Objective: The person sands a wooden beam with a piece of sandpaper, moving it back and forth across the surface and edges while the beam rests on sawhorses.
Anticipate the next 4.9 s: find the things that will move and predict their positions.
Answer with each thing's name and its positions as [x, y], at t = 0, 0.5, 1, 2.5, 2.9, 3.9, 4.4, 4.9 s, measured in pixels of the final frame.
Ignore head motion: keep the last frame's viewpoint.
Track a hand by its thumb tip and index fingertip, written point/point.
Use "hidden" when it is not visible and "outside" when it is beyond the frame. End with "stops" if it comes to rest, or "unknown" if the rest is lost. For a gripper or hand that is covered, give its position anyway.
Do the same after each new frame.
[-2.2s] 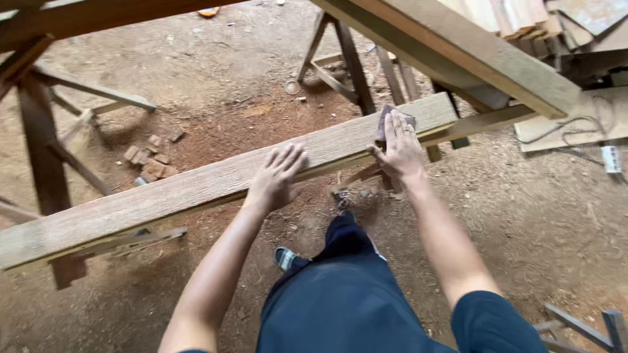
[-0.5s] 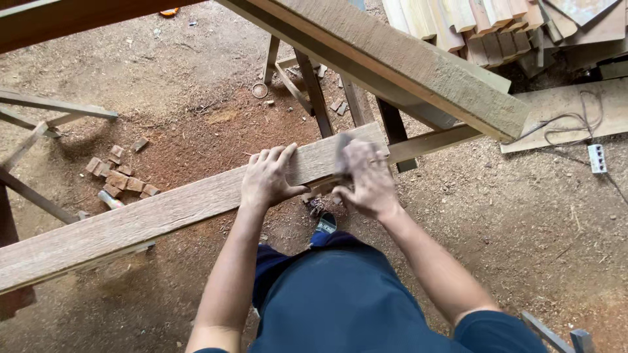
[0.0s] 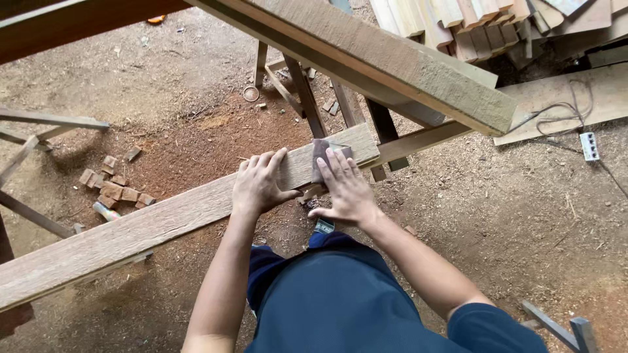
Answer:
purple-brown sandpaper piece: [330, 160] [353, 141] [330, 156] [350, 146] [358, 146] [325, 164] [327, 159] [301, 163]
left hand: [303, 198]/[282, 147] [306, 197]/[285, 145] [311, 198]/[288, 148] [317, 194]/[296, 147] [316, 194]/[295, 146] [289, 198]/[247, 137] [211, 214]/[155, 176] [200, 217]/[175, 202]
right hand: [308, 216]/[324, 157] [324, 184]/[352, 137] [315, 208]/[329, 151] [318, 174]/[333, 130] [335, 166]/[341, 133] [312, 188]/[312, 152] [302, 168]/[315, 132] [278, 171]/[305, 140]

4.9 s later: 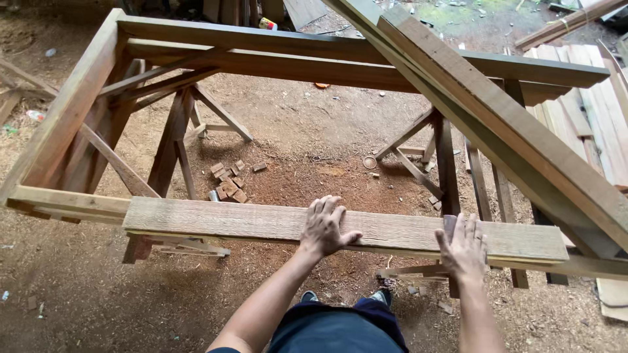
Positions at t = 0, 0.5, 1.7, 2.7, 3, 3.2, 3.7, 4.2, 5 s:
purple-brown sandpaper piece: [455, 229] [428, 231] [339, 239] [424, 238] [327, 240] [331, 242] [248, 245] [291, 241] [257, 247]
left hand: [360, 234]/[340, 213] [343, 238]/[330, 190] [318, 258]/[300, 213] [312, 252]/[294, 210] [314, 263]/[299, 214] [290, 252]/[278, 191] [224, 211]/[217, 222] [233, 218]/[229, 223] [233, 214]/[237, 199]
right hand: [434, 227]/[462, 212] [416, 233]/[421, 234] [322, 256]/[337, 225] [397, 229]/[418, 210] [310, 247]/[327, 221] [316, 249]/[329, 226] [223, 265]/[246, 230] [265, 244]/[289, 219] [232, 272]/[254, 238]

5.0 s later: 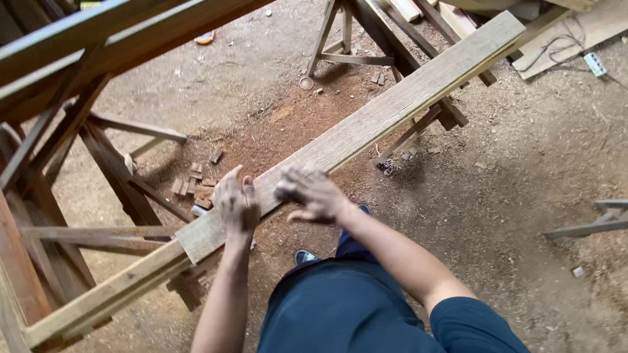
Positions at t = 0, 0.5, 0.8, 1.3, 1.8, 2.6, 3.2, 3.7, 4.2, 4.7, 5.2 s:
purple-brown sandpaper piece: [290, 188] [289, 179] [325, 154] [277, 180] [251, 210] [268, 182] [248, 201] [265, 193] [232, 206] [260, 189] [282, 179]
left hand: [247, 178]/[238, 167] [255, 177]/[248, 168] [279, 183]/[261, 176] [240, 191]/[203, 175] [206, 208]/[187, 195] [221, 209]/[213, 204] [264, 219]/[230, 183] [270, 200]/[248, 182] [226, 213]/[212, 204] [261, 199]/[253, 169] [286, 191]/[274, 166]
right hand: [287, 222]/[281, 184] [280, 206]/[277, 163] [308, 165]/[307, 135] [270, 208]/[261, 169] [248, 253]/[237, 203] [260, 211]/[250, 174] [241, 205]/[235, 174] [293, 140]/[307, 143] [294, 140]/[294, 139] [299, 145]/[295, 133] [300, 152]/[297, 140]

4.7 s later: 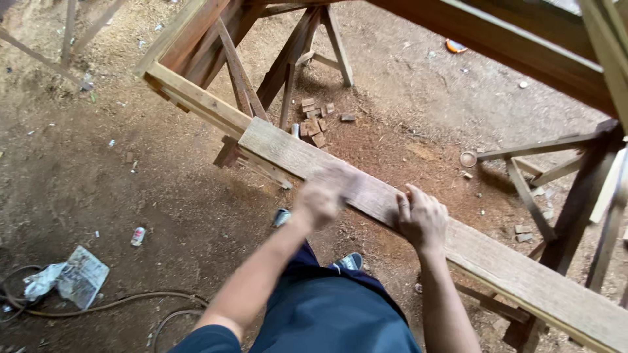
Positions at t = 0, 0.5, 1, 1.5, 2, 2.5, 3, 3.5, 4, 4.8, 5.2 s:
purple-brown sandpaper piece: [343, 183] [361, 196] [366, 205] [354, 191] [345, 183] [313, 172] [312, 164] [307, 167] [289, 158] [267, 141] [308, 171]
left hand: [336, 188]/[358, 168] [353, 205]/[369, 184] [355, 208]/[361, 183] [350, 195]/[355, 166] [333, 177]/[341, 158] [302, 179]/[309, 148] [309, 169]/[302, 142] [305, 172]/[307, 148] [289, 166]/[281, 140] [277, 145]/[259, 125] [286, 175]/[292, 149]
right hand: [400, 195]/[408, 185] [393, 199]/[403, 191] [392, 197]/[403, 189] [395, 198]/[403, 191] [393, 199]/[403, 194] [380, 203]/[397, 179] [357, 224]/[376, 180] [320, 211]/[335, 164] [307, 214]/[314, 166] [313, 201]/[324, 164] [311, 201]/[330, 159]

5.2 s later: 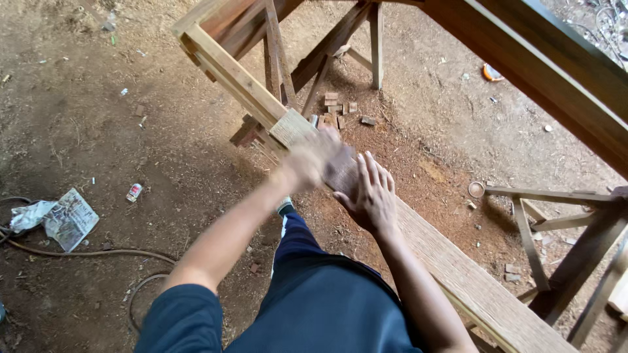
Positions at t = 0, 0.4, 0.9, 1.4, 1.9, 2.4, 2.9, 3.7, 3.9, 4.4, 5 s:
purple-brown sandpaper piece: [337, 163] [334, 146] [339, 165] [411, 222] [382, 209] [340, 183] [424, 260] [440, 261] [466, 282] [480, 287] [525, 310]
left hand: [314, 160]/[326, 136] [334, 155]/[335, 127] [332, 183]/[347, 143] [285, 177]/[305, 144] [350, 156]/[353, 144] [344, 160]/[349, 152] [345, 177]/[357, 146] [379, 257]/[411, 206] [379, 252]/[404, 205] [416, 269]/[449, 230] [422, 275]/[454, 228]
right hand: [334, 194]/[364, 157] [359, 182]/[380, 153] [337, 164]/[363, 149] [413, 207]/[444, 213] [384, 197]/[401, 191] [330, 177]/[359, 164] [419, 246]/[451, 251] [410, 234]/[436, 219] [461, 264]/[486, 256] [476, 268]/[501, 260] [534, 292]/[564, 291]

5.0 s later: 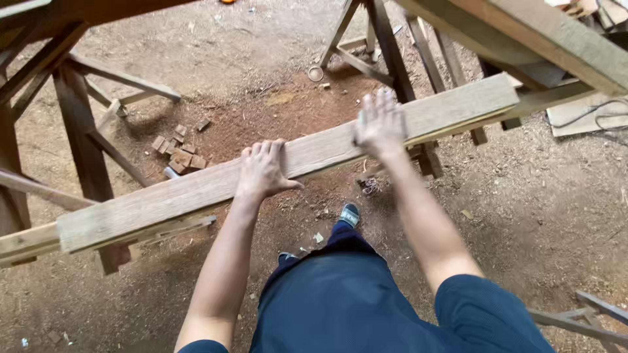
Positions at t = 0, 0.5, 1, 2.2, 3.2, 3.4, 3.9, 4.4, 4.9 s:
purple-brown sandpaper piece: [369, 127] [417, 116] [352, 135] [356, 133] [383, 122] [395, 120] [416, 110] [400, 118] [417, 106]
left hand: [303, 192]/[279, 140] [314, 188]/[302, 138] [304, 194]/[286, 153] [338, 170]/[317, 122] [362, 159]/[343, 110] [374, 159]/[345, 113] [393, 149]/[369, 101] [395, 153]/[373, 94] [394, 132]/[367, 93]
right hand: [356, 112]/[368, 89] [408, 96]/[421, 73] [344, 129]/[342, 119] [342, 134]/[352, 105] [376, 115]/[386, 87] [382, 127]/[387, 93] [400, 105]/[417, 73] [384, 133]/[384, 100] [409, 102]/[421, 77]

